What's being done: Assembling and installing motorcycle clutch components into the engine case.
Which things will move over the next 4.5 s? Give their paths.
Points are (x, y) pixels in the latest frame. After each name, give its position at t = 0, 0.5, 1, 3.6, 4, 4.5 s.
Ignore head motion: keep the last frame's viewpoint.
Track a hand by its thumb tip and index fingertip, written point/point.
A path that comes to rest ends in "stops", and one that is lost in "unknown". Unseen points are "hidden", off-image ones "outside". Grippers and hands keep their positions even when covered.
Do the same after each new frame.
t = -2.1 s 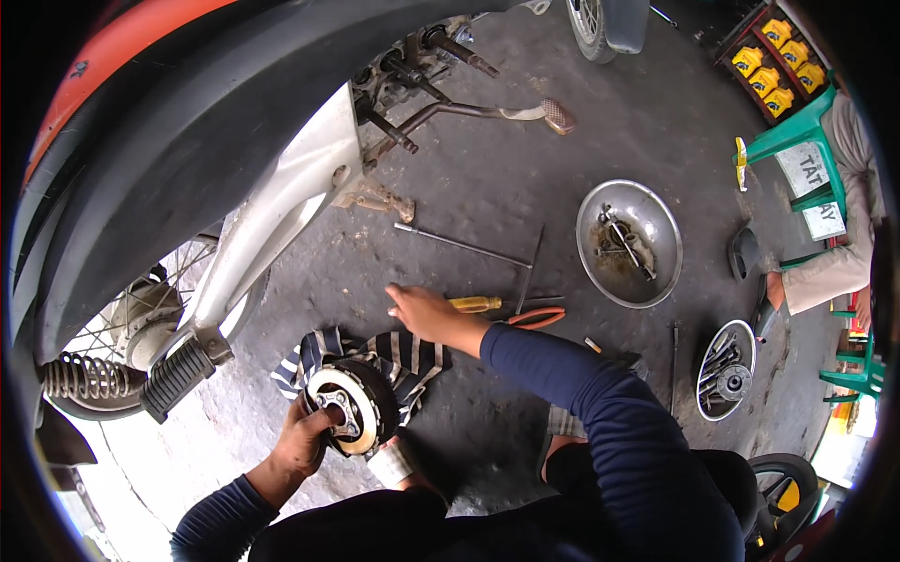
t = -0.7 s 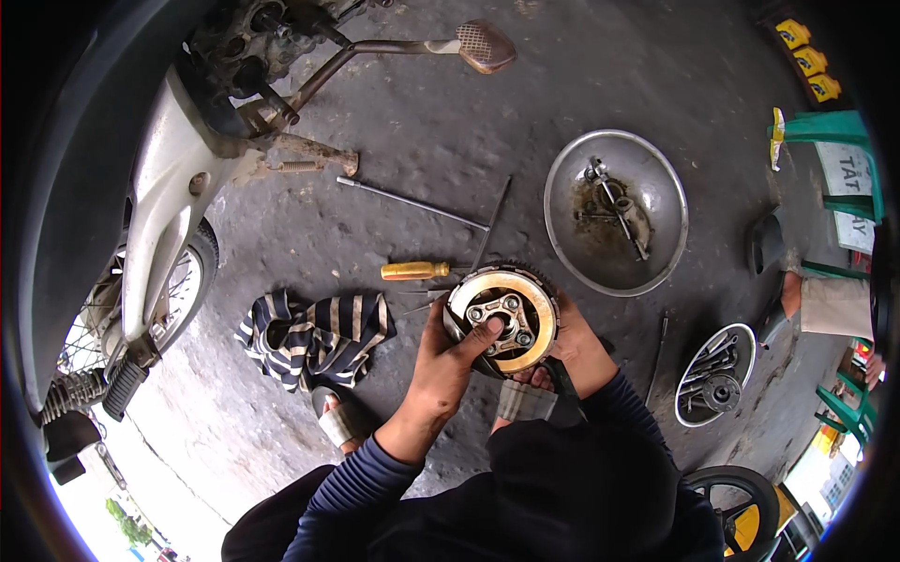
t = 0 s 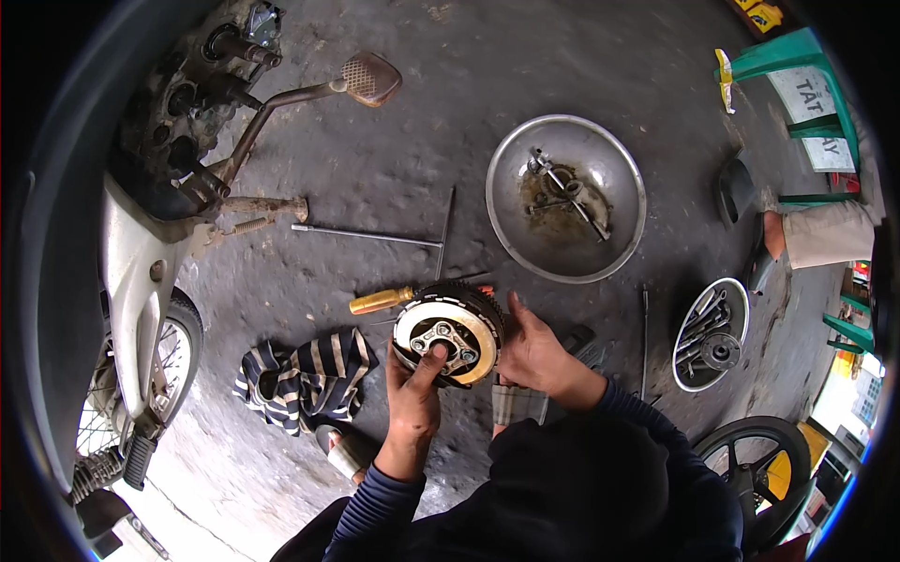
copper-colored clutch basket assembly with ring gear: (449, 334) (459, 324) (464, 312) (475, 207) (476, 329) (492, 329)
thin curved metal guard plate with bolt tabs: (584, 346) (584, 346) (584, 346) hidden hidden (471, 314)
left hand: (442, 345)/(425, 317) (459, 338)/(435, 307) (461, 329)/(446, 289) (465, 225)/(458, 211) (405, 287)/(427, 250) (439, 306)/(483, 237)
right hand: (493, 312)/(462, 310) (488, 332)/(471, 306) (585, 321)/(601, 292) (498, 240)/(509, 189) (556, 370)/(533, 283) (646, 303)/(651, 287)

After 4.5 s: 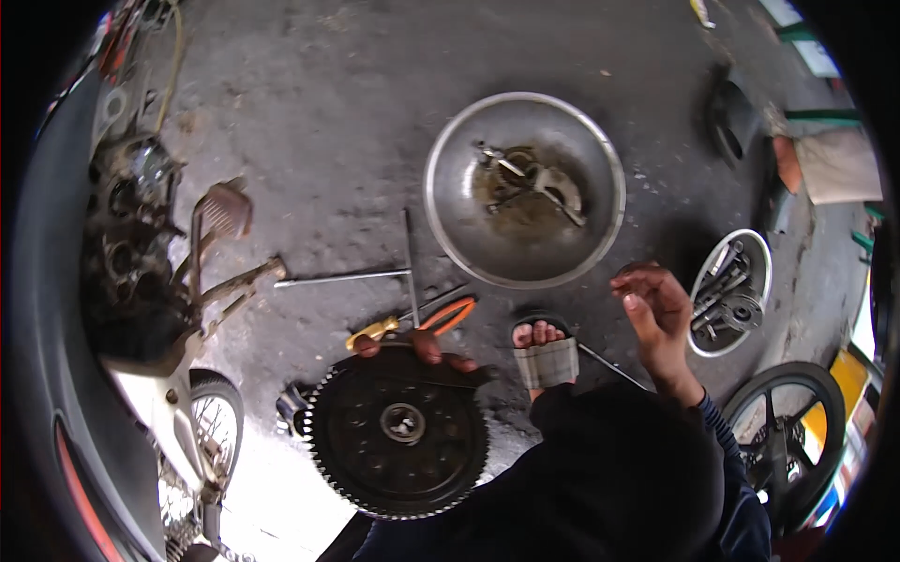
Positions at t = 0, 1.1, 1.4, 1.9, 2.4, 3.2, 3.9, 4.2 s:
copper-colored clutch basket assembly with ring gear: (399, 430) (326, 372) (278, 416) (254, 401) (212, 374) (181, 303) (188, 276) (186, 276)
silver clutch drum with pinion shaft: (744, 311) (718, 226) (178, 275) (186, 256) (168, 226) (185, 241) (188, 233) (189, 234)
thin curved metal guard plate with bolt tabs: (419, 370) (389, 269) (332, 313) (332, 298) (304, 275) hidden hidden hidden
left hand: (351, 417)/(370, 343) (309, 390)/(294, 319) (267, 435)/(244, 381) (245, 419)/(225, 371) (212, 408)/(204, 339) (197, 322)/(189, 302) (197, 299)/(193, 269) (194, 297)/(191, 267)
right hand: (622, 300)/(625, 279) (724, 238)/(735, 203) (204, 261)/(190, 160) (172, 198)/(183, 187) (165, 195)/(183, 163) (202, 257)/(192, 194) (210, 236)/(182, 194) (213, 235)/(182, 195)

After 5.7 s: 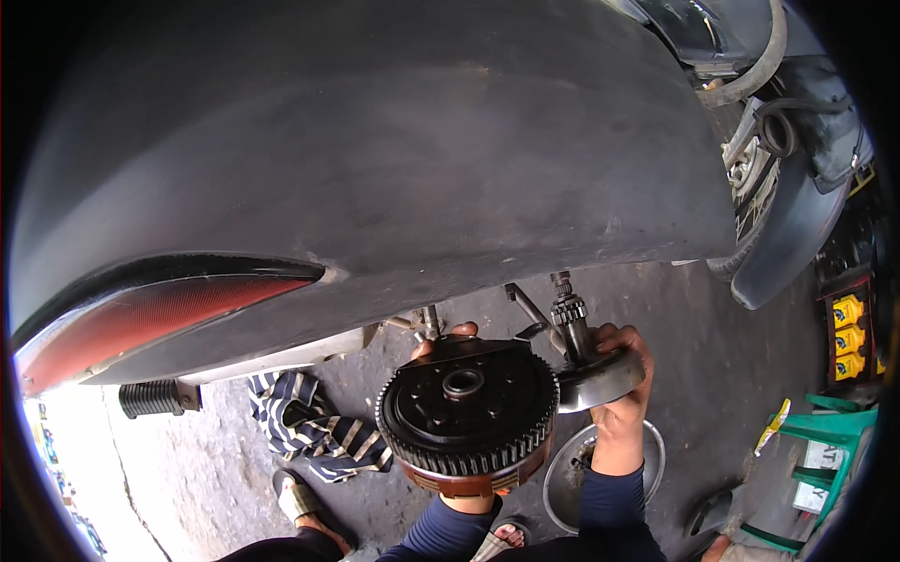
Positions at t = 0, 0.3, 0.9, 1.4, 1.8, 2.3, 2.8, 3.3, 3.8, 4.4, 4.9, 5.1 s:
copper-colored clutch basket assembly with ring gear: (467, 416) (482, 496) outside outside (452, 433) (464, 350) (479, 296) (475, 285) (473, 288) (477, 296) (473, 293) (469, 294)
silver clutch drum with pinion shaft: (595, 377) (590, 374) (588, 363) (586, 359) (587, 363) (581, 369) (573, 369) (572, 355) stops
thin curved metal guard plate with bolt tabs: (464, 351) (474, 418) (475, 530) (479, 538) (482, 368) hidden hidden hidden hidden hidden hidden hidden
left hand: (458, 430)/(453, 361) (301, 493)/(292, 442) (395, 521)/(383, 487) (393, 529)/(383, 528) (432, 428)/(436, 355) (472, 380)/(452, 333) (490, 323)/(468, 303) (484, 307)/(462, 287) (479, 307)/(467, 284) (483, 313)/(468, 286) (471, 310)/(469, 286) (467, 312)/(468, 293)
right hand: (590, 385)/(603, 348) (598, 384)/(607, 345) (594, 382)/(607, 338) (594, 379)/(606, 336) (592, 382)/(604, 341) (592, 384)/(602, 347) (580, 383)/(595, 345) (574, 371)/(593, 328) (572, 366)/(589, 321) (573, 387)/(589, 322) (572, 366)/(594, 321) (566, 366)/(596, 324)

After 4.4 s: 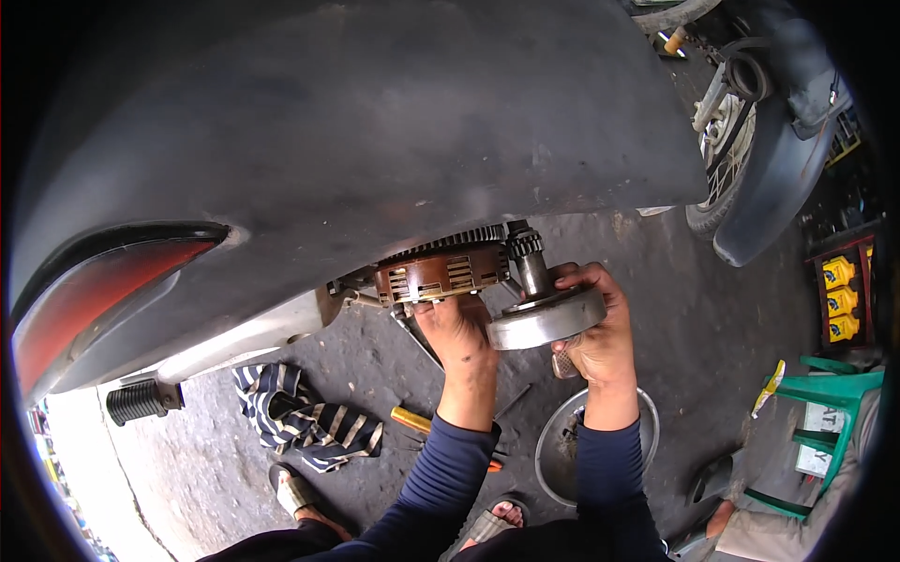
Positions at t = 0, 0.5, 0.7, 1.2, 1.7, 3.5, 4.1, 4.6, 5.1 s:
copper-colored clutch basket assembly with ring gear: (440, 268) (437, 265) (434, 267) (428, 274) (426, 262) (447, 258) (449, 275) (420, 288) (438, 270)
silver clutch drum with pinion shaft: (544, 316) (542, 315) (540, 317) (534, 299) (535, 294) (537, 287) (535, 294) (529, 302) (534, 292)
left hand: (447, 284)/(432, 259) (434, 282)/(433, 259) (431, 285)/(434, 266) (426, 297)/(433, 262) (425, 282)/(430, 256) (447, 261)/(443, 246) (443, 277)/(429, 256) (423, 298)/(435, 277) (439, 289)/(425, 262)
right hand: (547, 356)/(560, 286) (544, 333)/(565, 285) (538, 333)/(568, 288) (530, 319)/(559, 272) (527, 312)/(554, 261) (535, 310)/(593, 254) (522, 332)/(595, 250) (481, 346)/(567, 261) (510, 330)/(558, 256)

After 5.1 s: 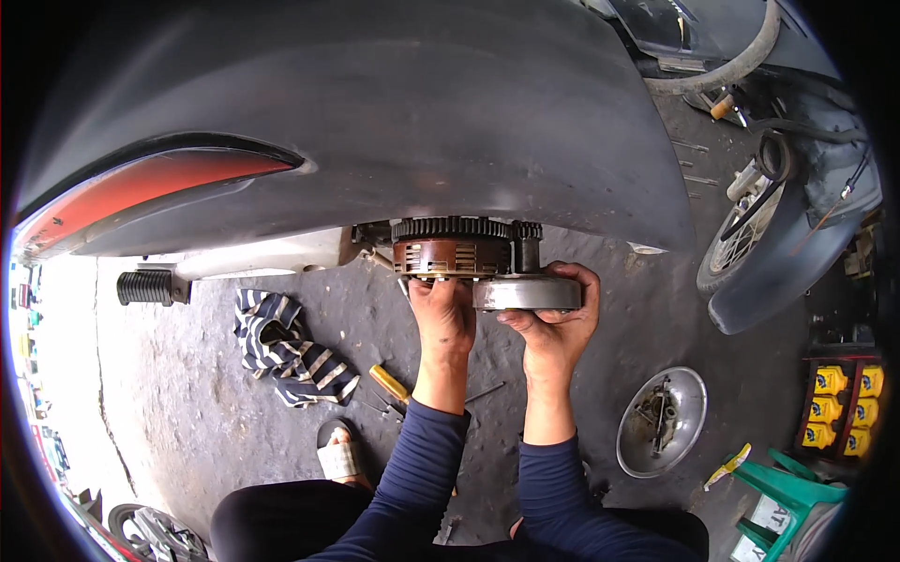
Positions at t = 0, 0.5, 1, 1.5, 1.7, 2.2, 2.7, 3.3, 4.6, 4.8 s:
copper-colored clutch basket assembly with ring gear: (450, 249) (454, 249) (427, 225) (423, 218) (439, 224) (454, 252) (448, 254) (454, 236) (453, 202) (448, 208)
silver clutch drum with pinion shaft: (526, 291) (527, 293) (518, 283) (512, 272) (520, 278) (527, 287) (528, 271) (529, 265) (535, 253) (532, 257)
left hand: (446, 264)/(441, 239) (451, 257)/(447, 233) (432, 245)/(444, 221) (433, 242)/(449, 218) (435, 245)/(444, 222) (454, 258)/(456, 243) (453, 244)/(454, 233) (458, 243)/(445, 222) (460, 225)/(448, 192) (459, 226)/(452, 198)
right hand: (495, 315)/(558, 267) (485, 308)/(585, 270) (460, 301)/(601, 273) (460, 296)/(581, 262) (458, 294)/(583, 265) (460, 308)/(584, 268) (464, 292)/(582, 253) (477, 275)/(586, 249) (484, 243)/(578, 235) (495, 247)/(569, 242)

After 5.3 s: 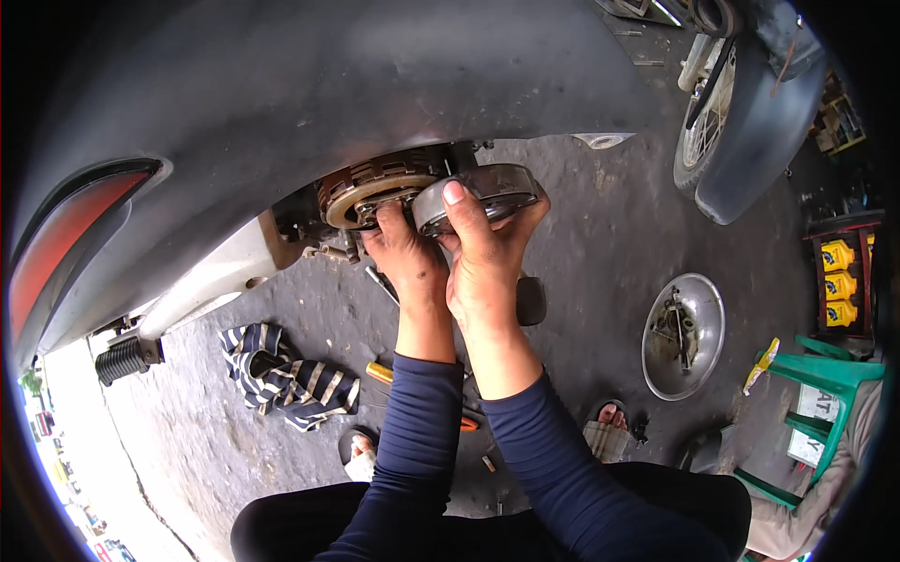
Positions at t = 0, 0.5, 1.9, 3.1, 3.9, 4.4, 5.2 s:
copper-colored clutch basket assembly with ring gear: (380, 190) (376, 194) (377, 198) (376, 204) stops
left hand: (383, 197)/(395, 169) (384, 197)/(389, 178) (382, 198)/(376, 173) (377, 220)/(377, 190) (383, 203)/(382, 182) (385, 209)/(384, 192) (381, 204)/(383, 182)
right hand: (447, 183)/(508, 175) (424, 205)/(519, 171) (462, 171)/(479, 168) (478, 167)/(488, 172) (462, 182)/(485, 183) (457, 181)/(478, 185) (462, 174)/(481, 177)

